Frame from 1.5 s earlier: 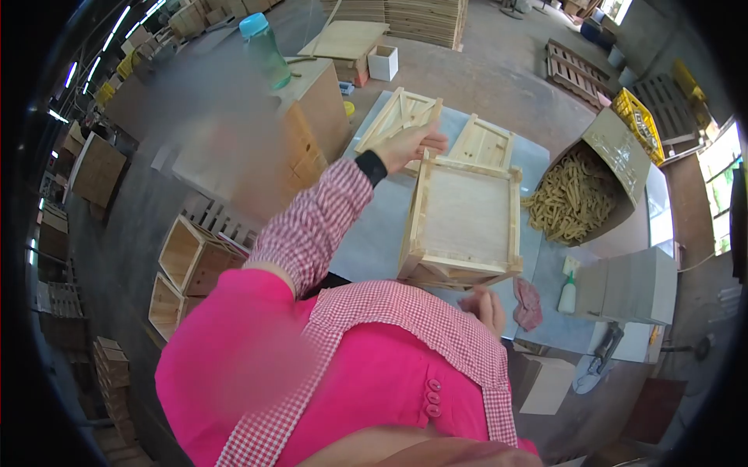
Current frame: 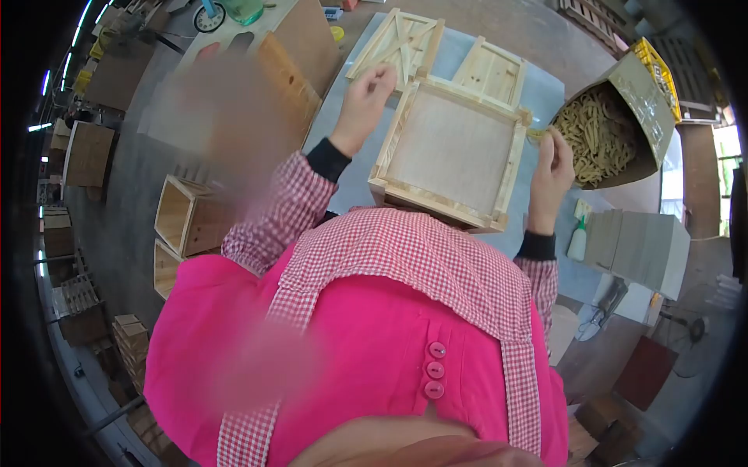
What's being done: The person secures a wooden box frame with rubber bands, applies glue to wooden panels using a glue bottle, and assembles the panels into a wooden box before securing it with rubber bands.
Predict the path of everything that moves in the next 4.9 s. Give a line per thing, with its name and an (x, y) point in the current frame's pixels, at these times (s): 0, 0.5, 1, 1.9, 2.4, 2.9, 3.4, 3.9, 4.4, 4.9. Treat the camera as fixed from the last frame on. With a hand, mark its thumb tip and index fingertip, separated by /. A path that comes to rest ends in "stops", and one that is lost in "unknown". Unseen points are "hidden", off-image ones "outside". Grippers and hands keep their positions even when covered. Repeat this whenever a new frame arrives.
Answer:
wooden box frame: (451, 152) (476, 161) (468, 167) (454, 167) (456, 151) (456, 151) (456, 151) (460, 183) (463, 197) (450, 196)
tan rubber band: (536, 135) hidden hidden (521, 191) (483, 203) (482, 88) (448, 204) (531, 180) (543, 150) (524, 219)
left hand: (391, 80)/(397, 83) (426, 71)/(438, 88) (422, 65)/(433, 83) (423, 72)/(419, 70) (463, 185)/(498, 151) (412, 87)/(389, 77) (378, 198)/(365, 180) (377, 195)/(379, 170) (464, 228)/(472, 207) (469, 226)/(475, 207)
right hand: (543, 140)/(542, 134) (538, 117)/(535, 125) (557, 140)/(554, 141) (537, 191)/(538, 196) (493, 203)/(495, 198) (555, 136)/(571, 146) (508, 249)/(533, 249) (502, 242)/(513, 233) (546, 189)/(560, 190) (486, 264)/(490, 259)

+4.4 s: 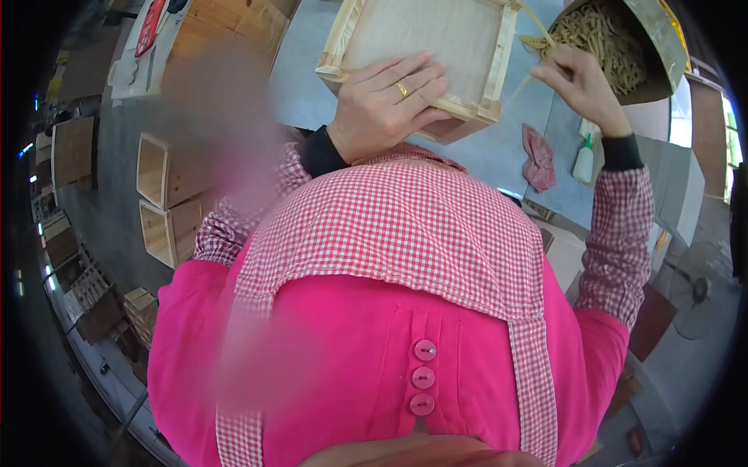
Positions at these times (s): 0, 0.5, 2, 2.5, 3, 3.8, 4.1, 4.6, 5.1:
wooden box frame: (421, 53) (404, 56) (432, 59) (447, 92) (451, 63) (455, 51) (466, 58) (473, 57) (491, 52)
tan rubber band: (532, 29) (513, 89) (439, 92) (439, 92) (439, 92) (439, 92) (439, 92) hidden hidden
pink rag: (538, 159) (538, 159) (538, 159) (538, 159) (538, 159) (538, 159) (538, 159) (538, 159) (544, 177)
left hand: (438, 111)/(444, 81) (444, 107)/(448, 81) outside outside/(421, 16) outside/(411, 5) outside/(405, 7) (425, 6)/outside (479, 124)/(521, 89) (490, 129)/(530, 103)
right hand: (540, 74)/(558, 78) (470, 152)/(475, 147) (442, 157)/(440, 136) (551, 101)/(540, 83) (533, 84)/(532, 63) (532, 78)/(540, 53) (550, 120)/(550, 96) (514, 123)/(517, 101) (546, 138)/(558, 138)

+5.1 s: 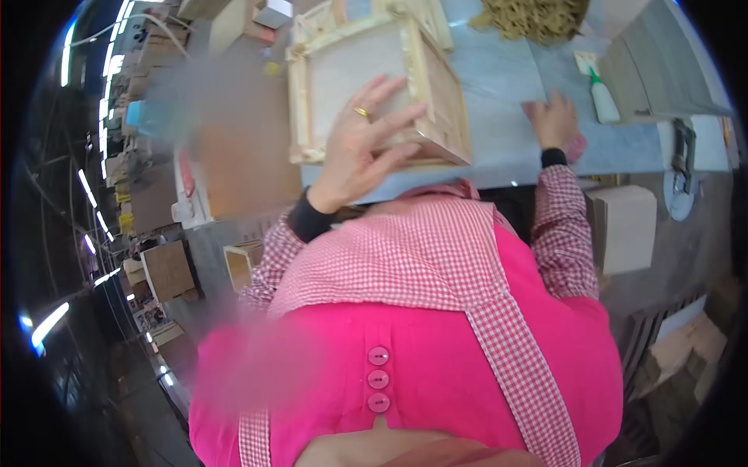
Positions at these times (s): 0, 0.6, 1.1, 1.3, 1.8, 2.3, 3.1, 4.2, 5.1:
wooden box frame: (374, 91) (363, 94) (376, 119) (382, 113) (368, 93) (321, 84) (347, 97) (339, 90) (331, 92)
pink rag: (570, 142) (432, 131) (547, 130) (530, 126) (543, 134) stops
left hand: (411, 152)/(420, 108) (413, 151)/(428, 115) (360, 133)/(354, 97) (264, 113)/(268, 103) (359, 130)/(358, 108) (224, 90)/(257, 62) (279, 130)/(253, 88) (380, 9)/outside (376, 19)/outside
right hand: (539, 104)/(552, 95) (441, 147)/(444, 132) (559, 120)/(563, 115) (527, 110)/(522, 118) (450, 86)/(447, 90) (422, 48)/(389, 38) (418, 74)/(406, 89) (387, 23)/(387, 36) outside/(383, 1)

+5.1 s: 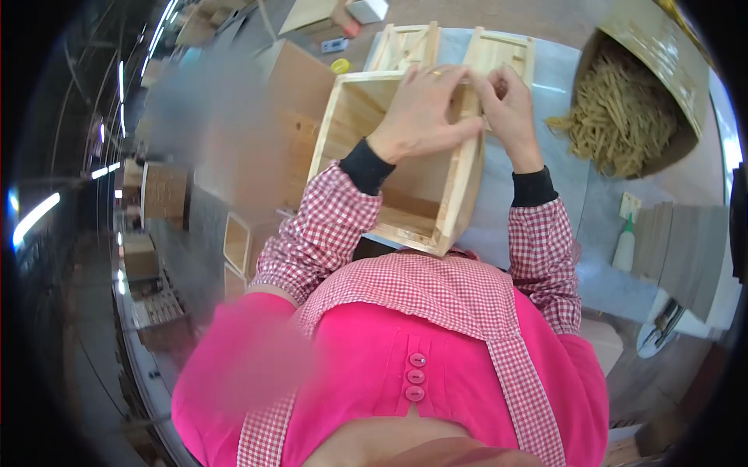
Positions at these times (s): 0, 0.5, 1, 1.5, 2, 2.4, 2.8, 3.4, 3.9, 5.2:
wooden box frame: (397, 163) (402, 157) (356, 183) (343, 186) (341, 190) (331, 182) (340, 188) (355, 188) (350, 188) (327, 229)
tan rubber band: hidden hidden hidden (362, 154) (369, 142) (382, 127) (367, 147) (290, 166) (304, 173) hidden
left hand: (474, 118)/(469, 73) (460, 121)/(450, 78) (340, 147)/(352, 131) (338, 114)/(356, 119) (347, 98)/(352, 104) (357, 65)/(355, 74) (346, 94)/(347, 104) (288, 180)/(302, 181) (293, 167)/(307, 165) (297, 181)/(315, 166)
right hand: (481, 79)/(487, 90) (489, 78)/(496, 84) (354, 93)/(342, 81) (343, 106)/(348, 75) (347, 111)/(349, 76) (349, 112)/(349, 76) (351, 105)/(353, 71) (359, 99)/(355, 67) (361, 99)/(351, 72) (367, 123)/(375, 79)

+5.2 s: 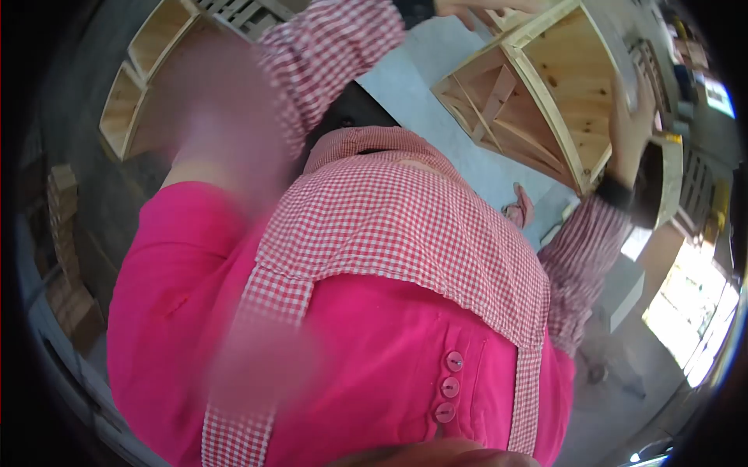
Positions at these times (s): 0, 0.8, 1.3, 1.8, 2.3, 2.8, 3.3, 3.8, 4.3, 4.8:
wooden box frame: (538, 99) outside (135, 206) (256, 188) stops
pink rag: (519, 207) (519, 207) (519, 207) (519, 207) (519, 207) (519, 207) (519, 207) (524, 193) (529, 179) (472, 96)
pair of plain wooden panels: hidden (560, 85) (560, 85) (560, 85) (560, 85) (544, 94) (545, 111) (548, 106) (572, 124) (571, 114)
left hand: (536, 25)/(534, 25) (192, 237)/(185, 208) (204, 167)/(204, 164) (213, 133)/(214, 130) (468, 90)/(468, 79) (529, 70)/(523, 66) (536, 83)/(529, 81) (538, 85)/(532, 81) (565, 85)/(566, 94) (562, 73)/(564, 80)
right hand: (616, 80)/(634, 70) (435, 131)/(418, 98) (412, 147)/(413, 145) (513, 130)/(515, 119) (442, 214)/(444, 210) (423, 203)/(424, 199) (503, 217)/(504, 213) (564, 141)/(566, 146) (523, 182)/(527, 176) (466, 106)/(461, 97)

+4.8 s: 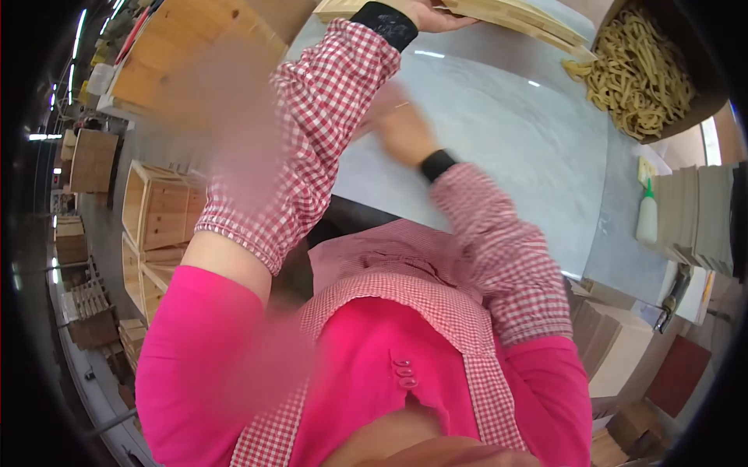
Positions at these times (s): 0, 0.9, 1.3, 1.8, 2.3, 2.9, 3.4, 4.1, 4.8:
pink rag: (380, 105) (593, 212) (613, 245) stops
pair of plain wooden panels: (520, 21) (444, 57) (431, 156) (437, 156) (440, 177) (429, 179) (432, 175) (431, 177) (428, 172)
white glue bottle with green nozzle: (647, 217) (647, 217) (647, 217) (647, 217) (647, 217) (648, 209) (653, 209) (620, 130) (527, 71)
left hand: outside (392, 20)/(389, 19) (434, 229)/(450, 213) (393, 221)/(405, 213) (382, 228)/(391, 213) stops
right hand: (383, 122)/(371, 117) (586, 216)/(581, 202) (585, 172)/(595, 163) (480, 76)/(495, 68) (584, 133)/(595, 126) (637, 208)/(653, 220) (658, 203)/(657, 223) (628, 136)/(631, 135) (526, 69)/(547, 57)

